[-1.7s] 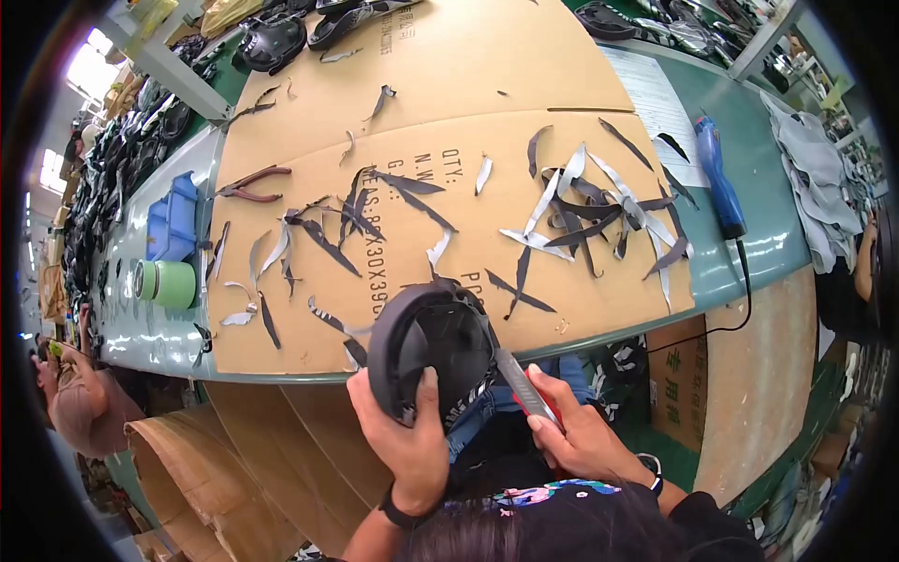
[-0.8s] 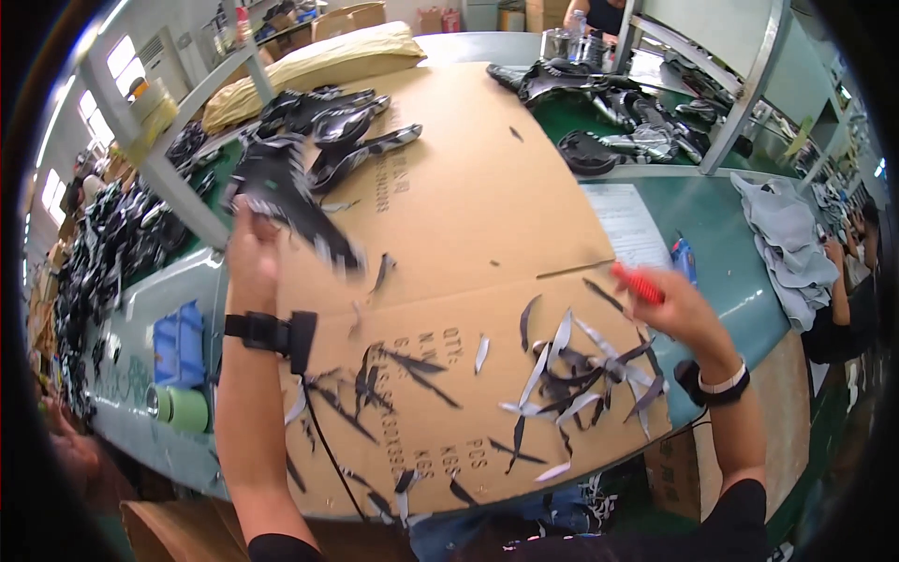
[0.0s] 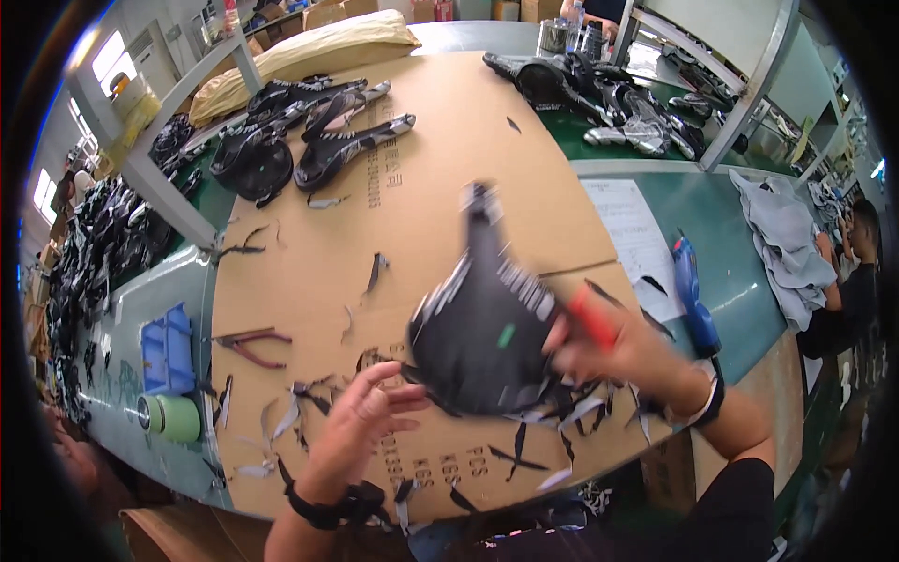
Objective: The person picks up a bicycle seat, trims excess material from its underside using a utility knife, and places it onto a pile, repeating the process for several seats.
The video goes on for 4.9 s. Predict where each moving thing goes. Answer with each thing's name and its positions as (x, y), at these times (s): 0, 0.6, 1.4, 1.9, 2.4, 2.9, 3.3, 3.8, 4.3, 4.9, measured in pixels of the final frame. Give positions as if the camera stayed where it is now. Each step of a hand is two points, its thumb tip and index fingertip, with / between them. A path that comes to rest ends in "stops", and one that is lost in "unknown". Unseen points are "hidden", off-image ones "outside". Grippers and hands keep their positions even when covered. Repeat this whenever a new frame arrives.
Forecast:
red utility knife: (590, 318) (534, 454) (545, 491) (542, 406) (539, 452) (540, 504) (516, 466) (506, 502) (538, 468) (621, 346)
black patterned bicycle seat: (482, 323) (443, 467) (437, 486) (451, 481) (464, 485) (462, 482) (410, 456) (418, 489) (451, 502) (314, 248)
left hand: (381, 385)/(396, 366) (459, 482)/(407, 425) (489, 492)/(454, 451) (484, 471)/(434, 445) (487, 456)/(481, 457) (467, 462)/(459, 461) (401, 458)/(390, 427) (415, 495)/(401, 476) (458, 535)/(429, 532) (272, 217)/(293, 215)
right hand: (565, 356)/(557, 337) (559, 460)/(539, 436) (542, 510)/(537, 472) (530, 445)/(535, 405) (558, 467)/(541, 433) (548, 530)/(548, 486) (532, 482)/(504, 446) (516, 523)/(508, 480) (510, 507)/(545, 444) (635, 371)/(613, 330)

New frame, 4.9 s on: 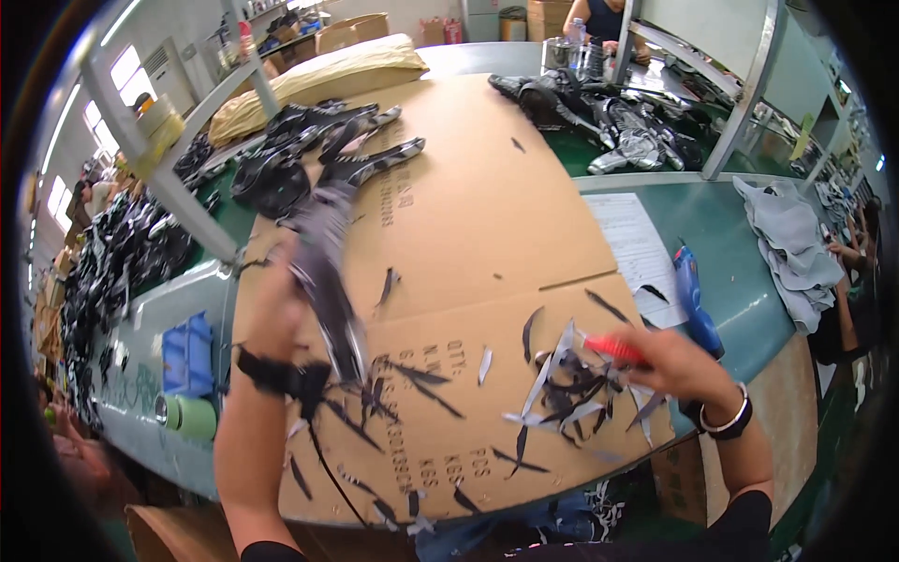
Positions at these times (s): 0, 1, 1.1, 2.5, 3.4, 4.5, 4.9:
red utility knife: (612, 350) (548, 148) (534, 160) (538, 482) (508, 432) (534, 479) (502, 463)
black patterned bicycle seat: (326, 267) (257, 171) stops
black patterned bicycle seat: (639, 152) (521, 176) (508, 205) (447, 467) (448, 486) (436, 466) (418, 464)
left hand: (287, 237)/(306, 236) (357, 300)/(373, 301) (370, 309)/(390, 308) (498, 480)/(469, 434) (496, 464)/(491, 453) (425, 452)/(406, 418) (411, 455)/(406, 436)
right hand: (628, 374)/(603, 335) (529, 157)/(524, 160) (520, 188)/(514, 189) (548, 507)/(539, 470) (515, 460)/(516, 415) (551, 495)/(532, 459) (516, 485)/(498, 445)

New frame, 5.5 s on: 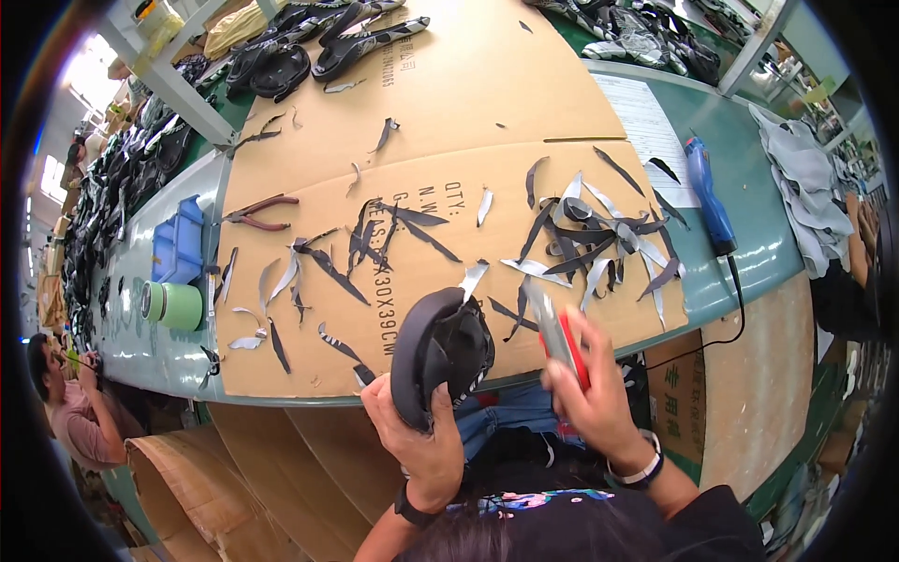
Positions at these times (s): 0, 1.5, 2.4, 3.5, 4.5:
red utility knife: (558, 344) (536, 238) (614, 58) (554, 285) (507, 265)
black patterned bicycle seat: (441, 358) (450, 294) (260, 56) stops
black patterned bicycle seat: hidden hidden (569, 12) (421, 324) (425, 327)
left hand: (446, 383)/(412, 373) (380, 285)/(354, 265) (342, 89)/(359, 99) (376, 283)/(377, 287) (487, 330)/(456, 274)
right hand: (542, 375)/(563, 311) (535, 271)/(518, 221) (603, 52)/(608, 49) (571, 303)/(555, 269) (549, 278)/(478, 272)

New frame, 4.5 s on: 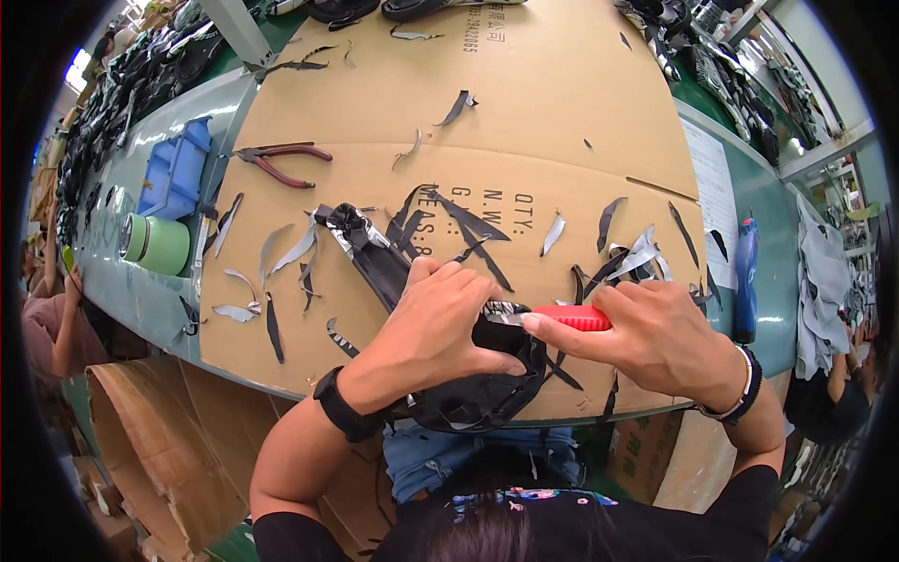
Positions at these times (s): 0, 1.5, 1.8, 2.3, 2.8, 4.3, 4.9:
red utility knife: (565, 319) (629, 307) (577, 343) (547, 389) (548, 418) (710, 287) (726, 109)
black patterned bicycle seat: (447, 351) (454, 366) (463, 370) (468, 380) (434, 358) (378, 359) outside
long gray-white trim strip: hidden hidden (499, 347) (480, 342) (462, 221) stops
left hand: (514, 371)/(493, 299) (502, 354)/(466, 304) (496, 345)/(493, 336) (494, 357)/(477, 346) (439, 339)/(426, 289) (382, 384)/(348, 350) (377, 8)/(381, 12)
right hand: (600, 342)/(535, 321) (601, 352)/(596, 308) (563, 373)/(571, 320) (561, 433)/(556, 383) (555, 445)/(560, 389) (663, 312)/(695, 270) (711, 116)/(710, 105)

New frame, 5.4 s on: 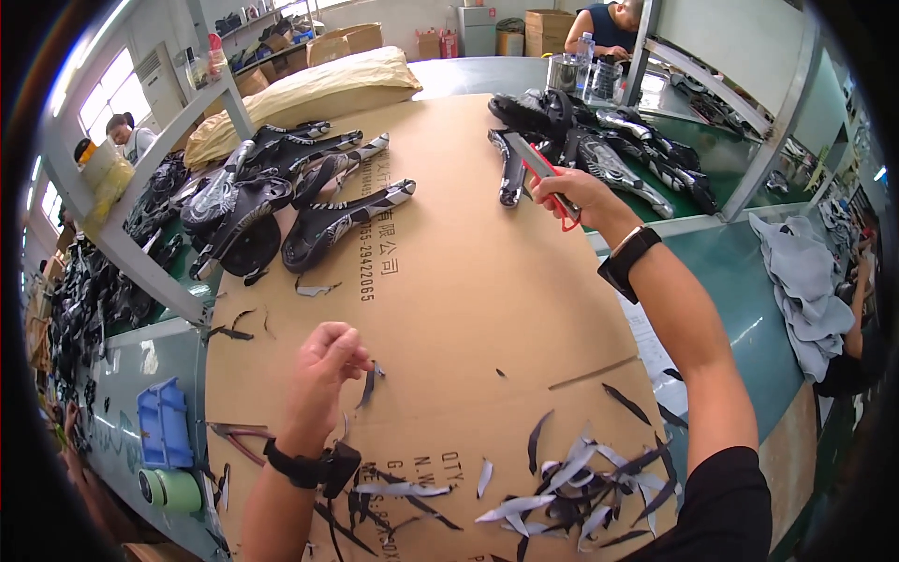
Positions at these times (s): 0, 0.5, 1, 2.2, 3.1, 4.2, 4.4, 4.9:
red utility knife: (545, 176) (504, 177) outside outside outside (715, 434) (660, 463) (499, 555)
black patterned bicycle seat: (510, 159) (525, 151) (396, 496) outside outside outside (402, 555) outside
left hand: (352, 334)/(354, 339) (398, 447)/(400, 447) (430, 480)/(380, 425) outside/(401, 544) outside/(407, 561) outside outside/(383, 554) outside
right hand: (539, 189)/(537, 185) (503, 203)/(516, 186) outside/(426, 544) outside/(533, 556) outside/(521, 561) (677, 465)/(705, 431) (632, 488)/(652, 451) outside/(501, 551)

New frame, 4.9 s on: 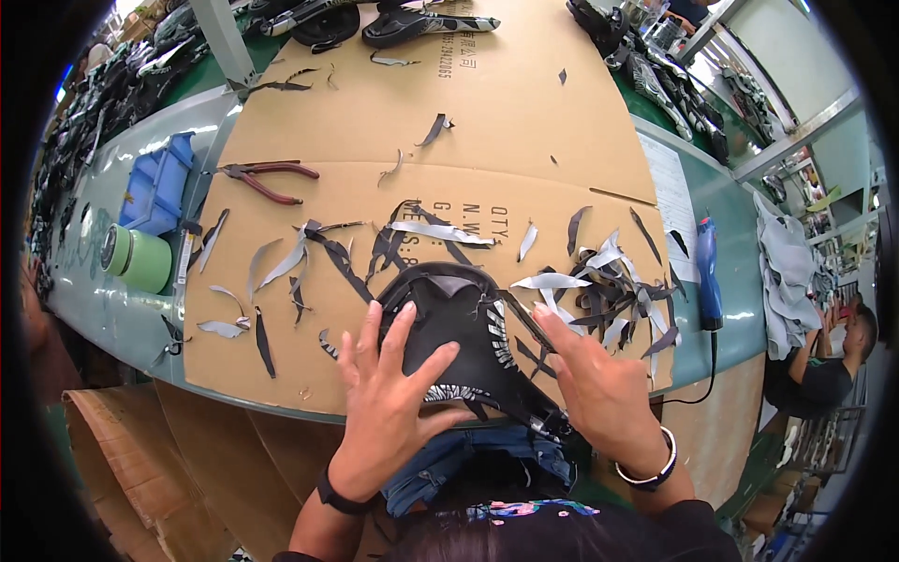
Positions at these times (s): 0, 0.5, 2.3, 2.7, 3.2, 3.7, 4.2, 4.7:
red utility knife: (534, 327) (520, 329) (626, 265) (707, 136) (637, 89) (666, 95) (562, 364) (566, 345)
black patterned bicycle seat: (452, 344) (458, 334) (416, 252) (298, 3) stops
black patterned bicycle seat: (649, 84) (649, 84) (649, 84) (649, 84) (649, 82) (618, 83) (447, 353) (459, 359)
left hand: (452, 402)/(447, 354) (467, 400)/(458, 357) (366, 194)/(386, 191) (372, 45)/(376, 50) (416, 103)/(418, 112) (473, 132)/(468, 139) (436, 332)/(399, 297) (508, 377)/(487, 308)
right hand: (564, 368)/(544, 312) (537, 376)/(524, 308) (595, 287)/(599, 258) (693, 136)/(693, 134) (639, 73)/(640, 81) (650, 104)/(637, 100) (552, 395)/(549, 350) (578, 367)/(549, 340)

